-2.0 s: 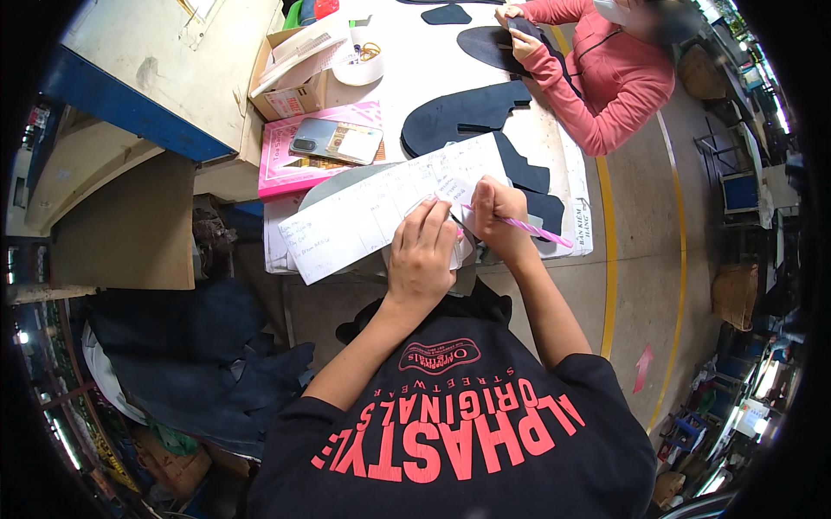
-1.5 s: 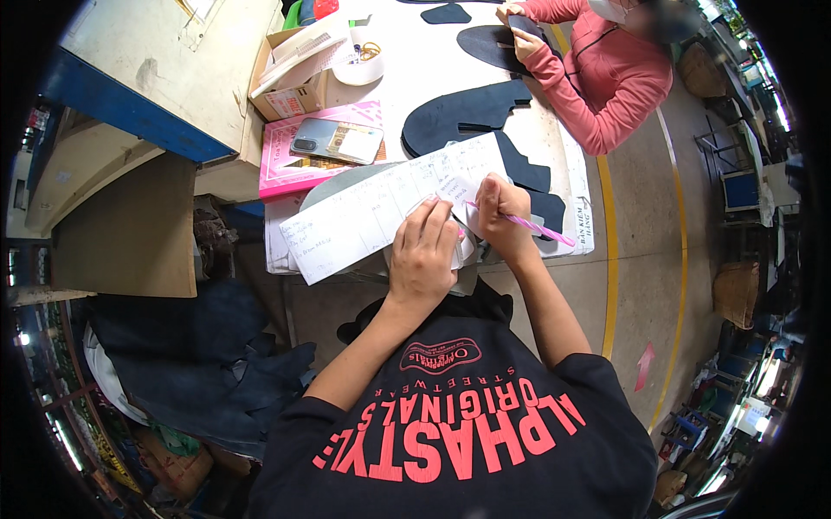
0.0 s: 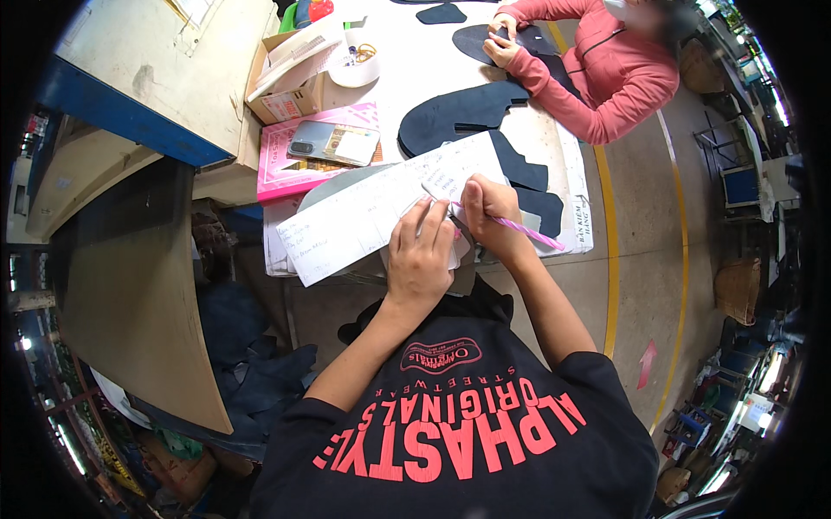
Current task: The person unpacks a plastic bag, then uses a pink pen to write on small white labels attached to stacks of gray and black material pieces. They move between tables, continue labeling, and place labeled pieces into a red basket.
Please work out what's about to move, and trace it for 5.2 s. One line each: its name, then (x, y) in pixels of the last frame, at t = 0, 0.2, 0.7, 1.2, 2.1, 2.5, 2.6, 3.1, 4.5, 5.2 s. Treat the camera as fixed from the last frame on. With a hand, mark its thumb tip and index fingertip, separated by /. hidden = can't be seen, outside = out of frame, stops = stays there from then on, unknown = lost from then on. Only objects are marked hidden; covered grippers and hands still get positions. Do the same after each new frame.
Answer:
pink pen: (510, 224) (511, 224) (514, 223) (516, 221) (517, 219) (520, 215) (518, 213) (518, 225) (536, 220) (534, 236)
right hand: (463, 183)/(470, 201) (464, 181)/(471, 200) (474, 177)/(473, 200) (476, 174)/(474, 198) (484, 171)/(480, 194) (484, 169)/(482, 192) (486, 168)/(482, 192) (477, 182)/(479, 201) (512, 169)/(493, 196) (520, 181)/(491, 206)

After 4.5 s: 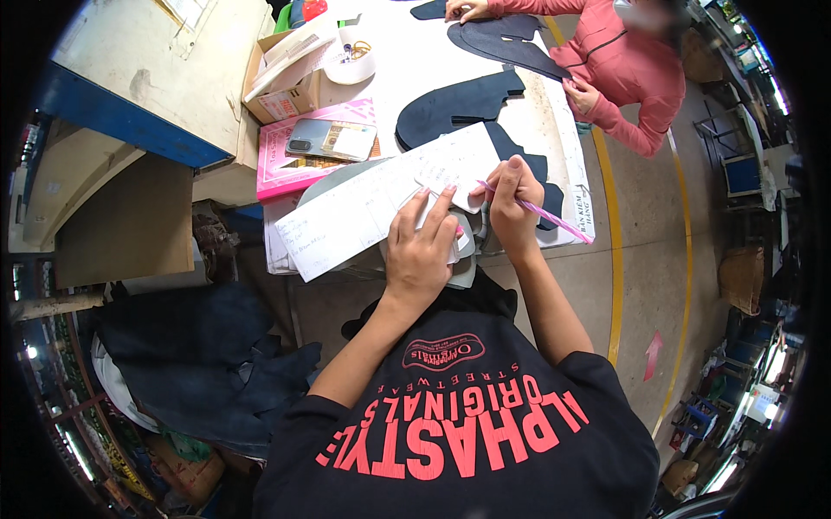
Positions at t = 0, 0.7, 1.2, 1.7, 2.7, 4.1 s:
pink pen: (535, 210) (533, 226) (516, 212) (518, 211) (508, 213) (511, 214)
small white label with writing: (445, 178) (442, 169) (443, 169) (443, 169) (438, 153) (439, 153)
right hand: (510, 159)/(491, 187) (518, 171)/(490, 197) (470, 169)/(479, 187) (471, 168)/(480, 184) (469, 168)/(472, 189) (472, 167)/(475, 189)

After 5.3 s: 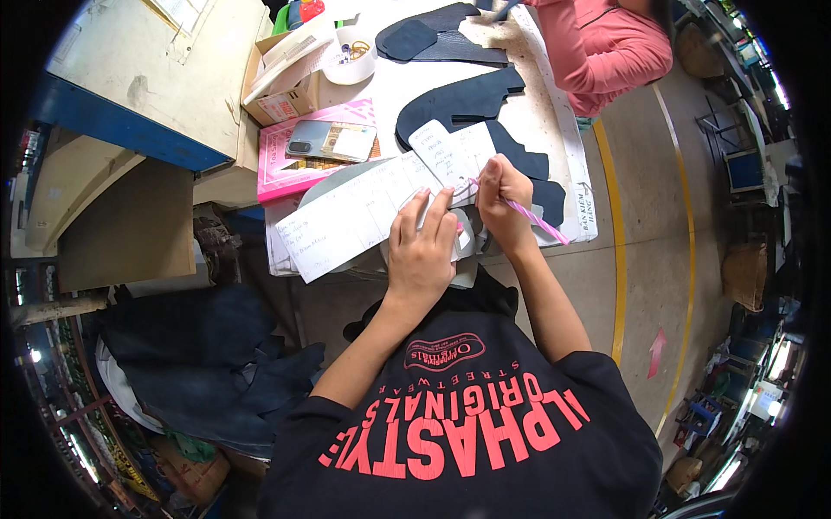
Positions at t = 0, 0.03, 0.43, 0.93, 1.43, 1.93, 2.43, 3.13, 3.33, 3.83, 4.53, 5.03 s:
pink pen: (518, 209) (518, 209) (520, 207) (519, 204) (486, 217) (470, 216) (470, 211) (530, 284) (524, 279) (522, 266) (526, 259) (525, 258)
long white paper sheet with handwriting: (386, 202) (386, 202) (386, 202) (386, 202) (386, 202) (386, 202) (384, 191) (399, 184) (398, 185) (395, 186) (392, 194) (392, 194)
small white label with writing: (441, 154) (442, 155) (442, 150) (441, 151) (440, 151) (440, 150) (440, 150) (476, 238) (469, 241) (466, 236) stops
small white label with a hole: hidden hidden hidden hidden (434, 205) (414, 207) (426, 193) (389, 175) (389, 176) (388, 181) (437, 290) (433, 292)
small pink and gray tool: (460, 227) (460, 227) (460, 223) (459, 224) (416, 231) (357, 234) hidden hidden hidden hidden hidden hidden
left hand: (452, 231)/(450, 218) (449, 231)/(450, 218) (450, 226)/(450, 215) (449, 227)/(450, 214) (430, 215)/(423, 208) (371, 212)/(375, 202) (413, 224)/(406, 175) (361, 197)/(356, 180) (361, 201)/(355, 183) (365, 205)/(357, 193) (409, 297)/(402, 295) (404, 298)/(400, 295)
right hand: (487, 160)/(485, 186) (487, 161)/(485, 186) (490, 159)/(486, 182) (488, 155)/(485, 179) (449, 189)/(478, 153) (444, 191)/(469, 157) (453, 189)/(473, 152) (506, 264)/(505, 227) (500, 265)/(496, 230) (498, 256)/(489, 225) stops

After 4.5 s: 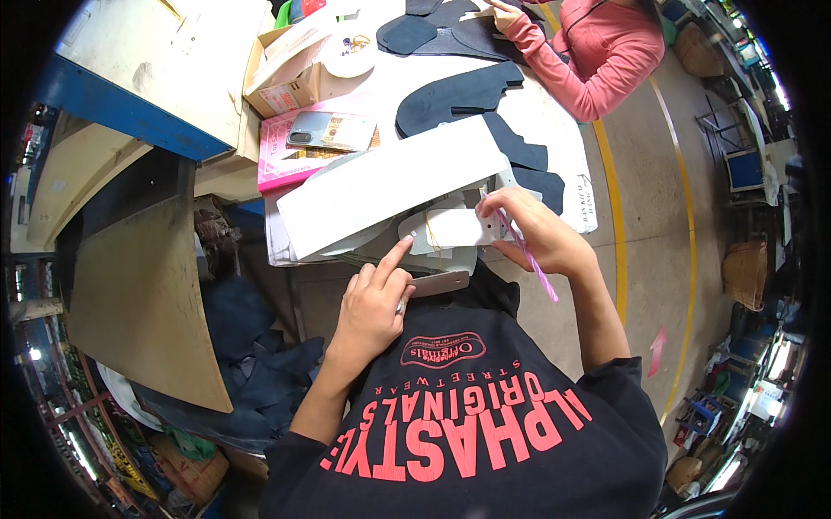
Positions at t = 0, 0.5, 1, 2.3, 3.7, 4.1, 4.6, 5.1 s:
pink pen: (526, 250) (525, 250) (511, 249) (495, 250) (487, 221) (488, 222) (491, 220) (494, 218)
long white paper sheet with handwriting: (391, 184) (391, 184) (391, 184) (394, 183) (402, 208) stops
small white label with writing: (458, 228) (459, 227) (450, 227) (441, 230) hidden hidden hidden hidden
small white label with a hole: (436, 283) (432, 285) (433, 287) (451, 196) (450, 220) stops
left hand: (408, 290)/(401, 287) (403, 291)/(399, 287) (405, 294)/(400, 287) (403, 217)/(400, 177) (422, 237)/(433, 201) stops
right hand: (498, 247)/(485, 212) (494, 247)/(484, 216) (483, 235)/(471, 216) (480, 222)/(474, 210) (443, 174)/(447, 191) (447, 173)/(449, 190) (450, 171)/(452, 190) (454, 169)/(455, 190)

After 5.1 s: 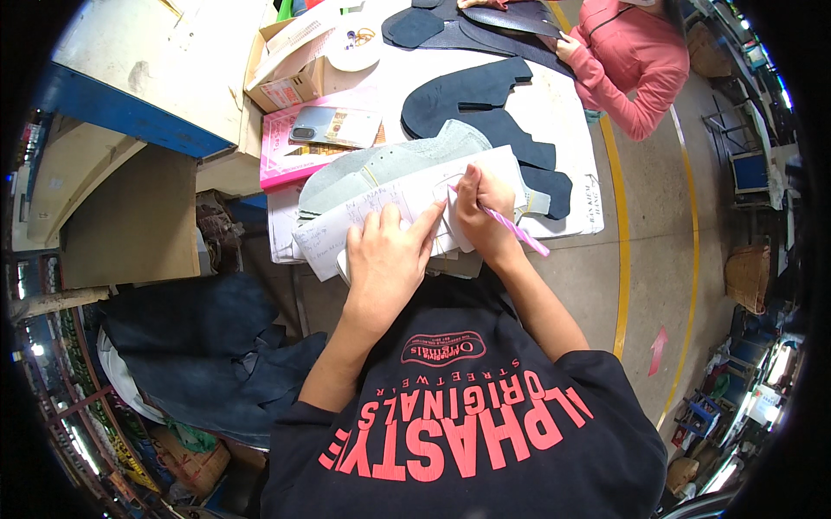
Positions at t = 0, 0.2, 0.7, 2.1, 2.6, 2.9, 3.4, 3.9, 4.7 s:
pink pen: (501, 219) (501, 218) (502, 217) (504, 227) (503, 229) (504, 225) (516, 229) (507, 236) (506, 236)
right hand: (462, 168)/(462, 190) (463, 168)/(463, 190) (471, 164)/(465, 189) (466, 175)/(464, 198) (467, 175)/(467, 197) (471, 173)/(465, 192) (483, 174)/(476, 196) (470, 184)/(467, 207) (473, 181)/(471, 203)

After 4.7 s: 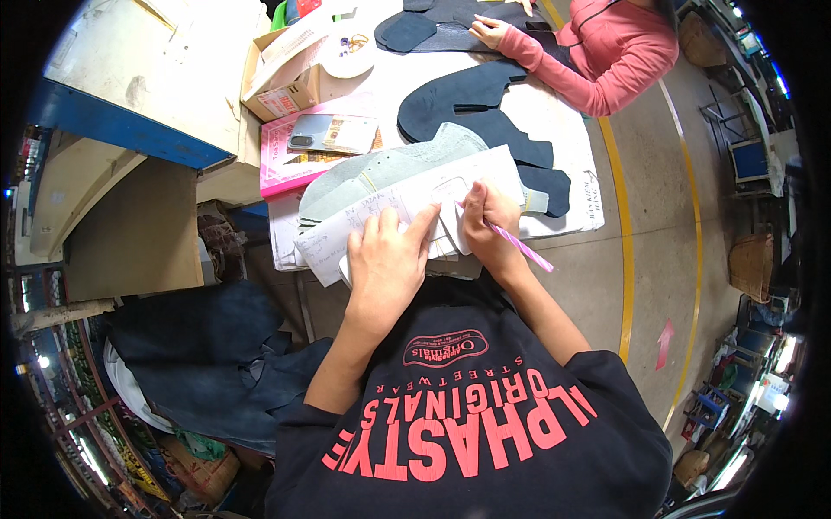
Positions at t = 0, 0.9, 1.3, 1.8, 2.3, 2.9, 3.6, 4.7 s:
pink pen: (505, 236) (507, 235) (521, 242) (512, 241) (512, 238) (524, 239) stops
right hand: (470, 183)/(469, 204) (477, 180)/(471, 203) (488, 185)/(479, 209) (469, 193)/(469, 214) (473, 190)/(474, 213) (487, 188)/(479, 213) (472, 202)/(473, 221) (480, 196)/(477, 217)

